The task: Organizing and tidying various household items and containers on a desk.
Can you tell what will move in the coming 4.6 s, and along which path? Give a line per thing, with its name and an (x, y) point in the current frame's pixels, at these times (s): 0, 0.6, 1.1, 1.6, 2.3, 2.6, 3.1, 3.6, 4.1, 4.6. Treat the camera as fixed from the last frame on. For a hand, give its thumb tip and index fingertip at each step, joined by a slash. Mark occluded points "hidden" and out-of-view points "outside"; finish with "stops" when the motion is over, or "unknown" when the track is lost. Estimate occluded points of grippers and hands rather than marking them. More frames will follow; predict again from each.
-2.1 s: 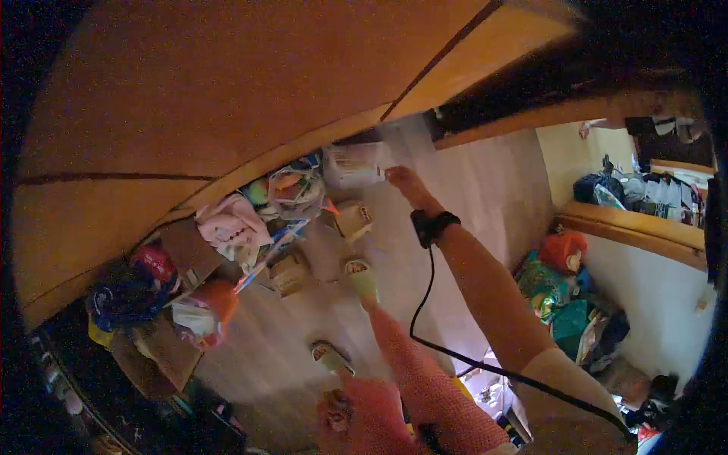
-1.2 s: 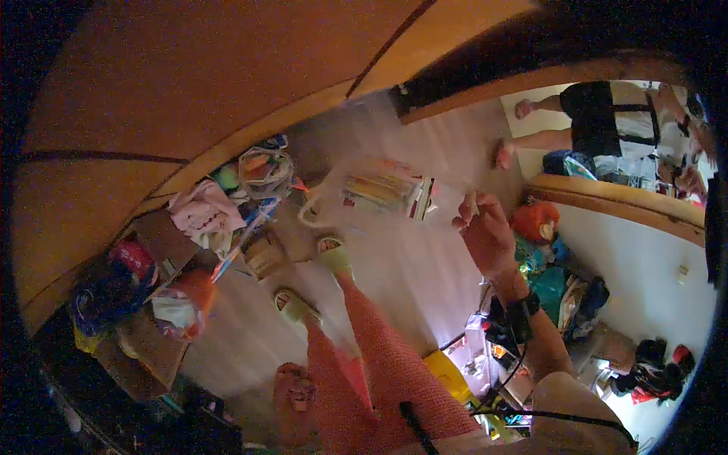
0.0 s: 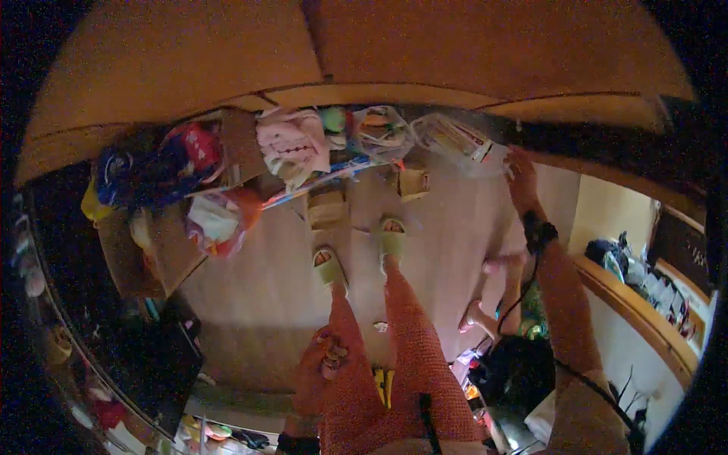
clear plastic bag with packaged items: (461, 143) (455, 151) (443, 146) stops
orange waste bin with liner: (221, 220) (221, 220) (221, 220) (221, 220) (236, 220) (279, 287) (306, 326) stops
small brown cardboard box: (328, 208) (328, 208) (328, 208) (328, 208) (328, 208) (328, 208) (328, 208) (328, 208) (353, 246) (314, 260)
handful of crumpled scraps: (333, 357) (334, 356) (333, 384) (335, 388) (311, 399) (323, 396) (342, 385) (367, 372) (358, 368) (334, 377)
left hand: (325, 343)/(332, 333) (323, 344)/(335, 336) (347, 386)/(331, 367) (324, 380)/(333, 380) (304, 393)/(311, 397) (313, 392)/(321, 388) (333, 383)/(339, 390) (354, 370)/(361, 364) (345, 366)/(352, 358) (318, 370)/(327, 363)
right hand: (510, 163)/(510, 151) (496, 164)/(492, 152) (426, 277)/(421, 272) (283, 225)/(285, 226) (271, 221)/(276, 221) (312, 277)/(315, 271) (333, 320)/(333, 312) (381, 237)/(379, 232) (367, 237)/(364, 233) (347, 257)/(335, 258)

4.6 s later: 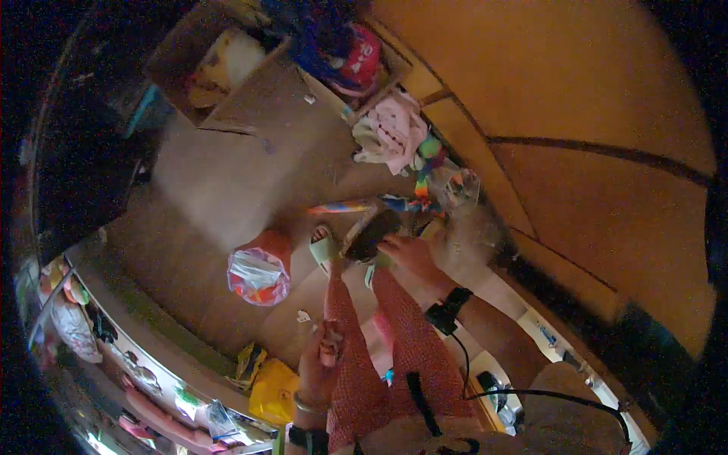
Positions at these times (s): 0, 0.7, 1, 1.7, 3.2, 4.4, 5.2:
small brown cardboard box: (371, 233) (392, 326) (387, 350) (292, 367) (56, 208) (51, 128) (75, 107)
left hand: (316, 328)/(330, 327) (386, 352)/(387, 314) (366, 398)/(372, 357) (296, 403)/(281, 372) (36, 281)/(44, 258) unknown
right hand: (391, 252)/(382, 245) (446, 360)/(426, 357) (442, 369)/(420, 367) (363, 434)/(335, 439) unknown

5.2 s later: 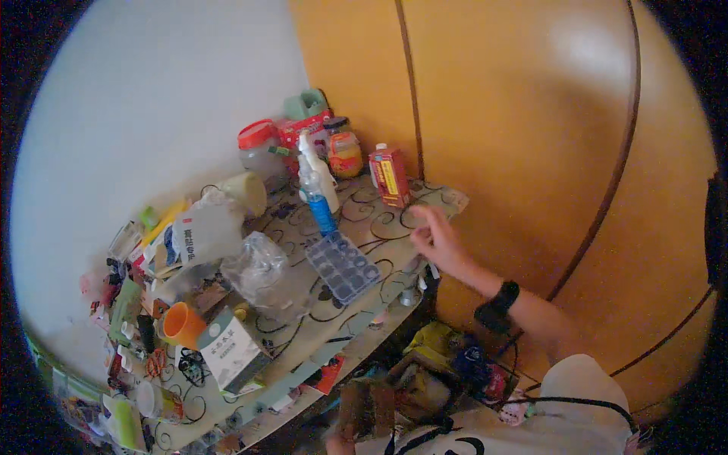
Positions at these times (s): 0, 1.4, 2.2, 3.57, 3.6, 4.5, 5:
small brown cardboard box: (366, 409) (368, 389) stops
red carton with yellow label: (390, 177) (271, 224) (271, 232) stops
small white plastic bottle: (377, 159) (377, 159) (384, 167) (348, 181) stops
small clear bottle: hidden hidden hidden (382, 162) (382, 163) (332, 237) (313, 256)
left hand: (348, 428)/(344, 420) (351, 412)/(347, 410) (353, 412)/(347, 403) (350, 413)/(345, 404) (349, 413)/(344, 404) (354, 409)/(349, 403) (354, 414)/(350, 411)
right hand: (413, 238)/(414, 211) (274, 240)/(287, 214) (391, 174)/(396, 154) (393, 158)/(386, 152) (391, 158)/(384, 153) (349, 230)/(344, 220) (342, 251)/(351, 236)

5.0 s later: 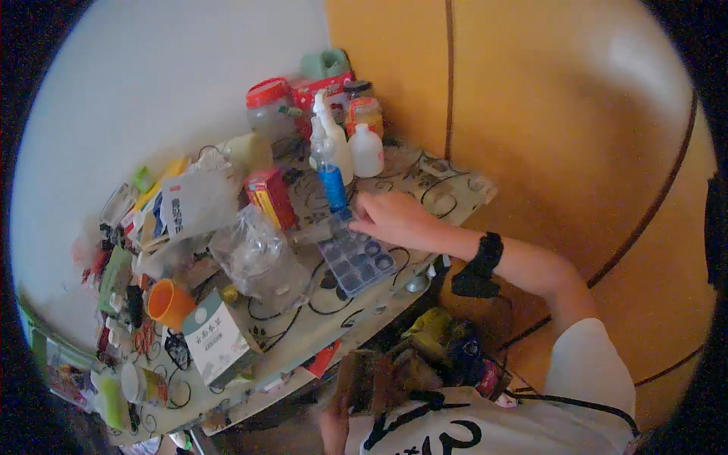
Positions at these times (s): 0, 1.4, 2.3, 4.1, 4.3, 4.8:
small clear bottle: (318, 232) (306, 252) stops
clear plastic compartment case: (357, 258) (434, 142) (412, 125) (389, 124) stops
white trigger spray bottle: (336, 140) (336, 140) (336, 140) (336, 134) (387, 113) (406, 123)
left hand: (345, 404)/(341, 399) (344, 396)/(339, 384) (342, 393)/(338, 383) (336, 398)/(333, 389) (339, 396)/(335, 386) (342, 393)/(336, 384)
right hand: (353, 232)/(365, 216) (436, 138)/(446, 135) (387, 145)/(393, 120) (327, 155)/(337, 132) (377, 117)/(379, 97) (406, 129)/(404, 108)

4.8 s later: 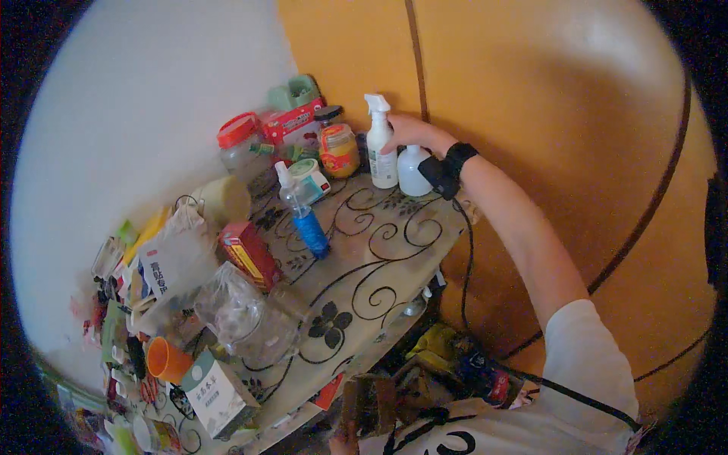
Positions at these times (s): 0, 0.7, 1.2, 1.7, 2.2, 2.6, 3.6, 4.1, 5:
small brown cardboard box: (370, 404) (370, 404) (373, 398) (374, 399) (381, 402) (380, 400) (361, 405) (382, 397) (390, 399)
clear mist bottle with blue label: (305, 218) (305, 218) (305, 216) (440, 156) (440, 158) (435, 154) stops
teal and white mosquito zapper: (314, 188) (314, 188) (314, 188) (314, 188) (314, 188) (314, 188) (305, 193) (344, 209) (365, 221)
right hand: (382, 154)/(378, 130) (389, 137)/(385, 124) (305, 233)/(312, 204) (427, 169)/(442, 147) (433, 172)/(448, 153) (425, 186)/(435, 162) (324, 184)/(322, 182) (389, 220)/(380, 207) (398, 219)/(393, 211)

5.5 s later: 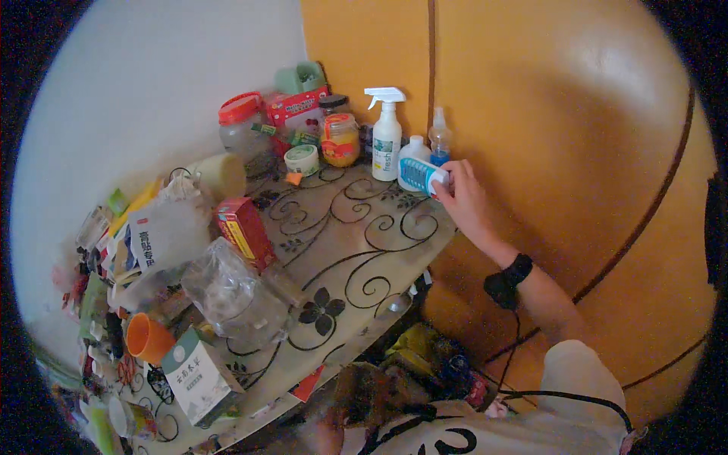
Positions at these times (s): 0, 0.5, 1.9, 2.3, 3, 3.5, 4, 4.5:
small brown cardboard box: (364, 394) (366, 393) (343, 417) (337, 418) (351, 402) hidden hidden hidden
teal and white mosquito zapper: (423, 176) (424, 192) (420, 187) stops
round white and green tub: (301, 159) (301, 159) (301, 159) (303, 163) (309, 209) (320, 215) stops
slim green glass bottle: (284, 134) (284, 134) (284, 134) (284, 134) (284, 134) (289, 162) (268, 155) (315, 132)
left hand: (340, 415)/(333, 400) (335, 414)/(326, 403) (324, 410)/(321, 401) (322, 412)/(318, 402) (328, 409)/(323, 398) (316, 406)/(312, 395) stops
right hand: (436, 185)/(445, 174) (439, 196)/(449, 182) (301, 171)/(307, 155) (293, 166)/(303, 135) (304, 212)/(295, 182) (285, 176)/(272, 165) (278, 142)/(282, 136) (305, 110)/(313, 102)

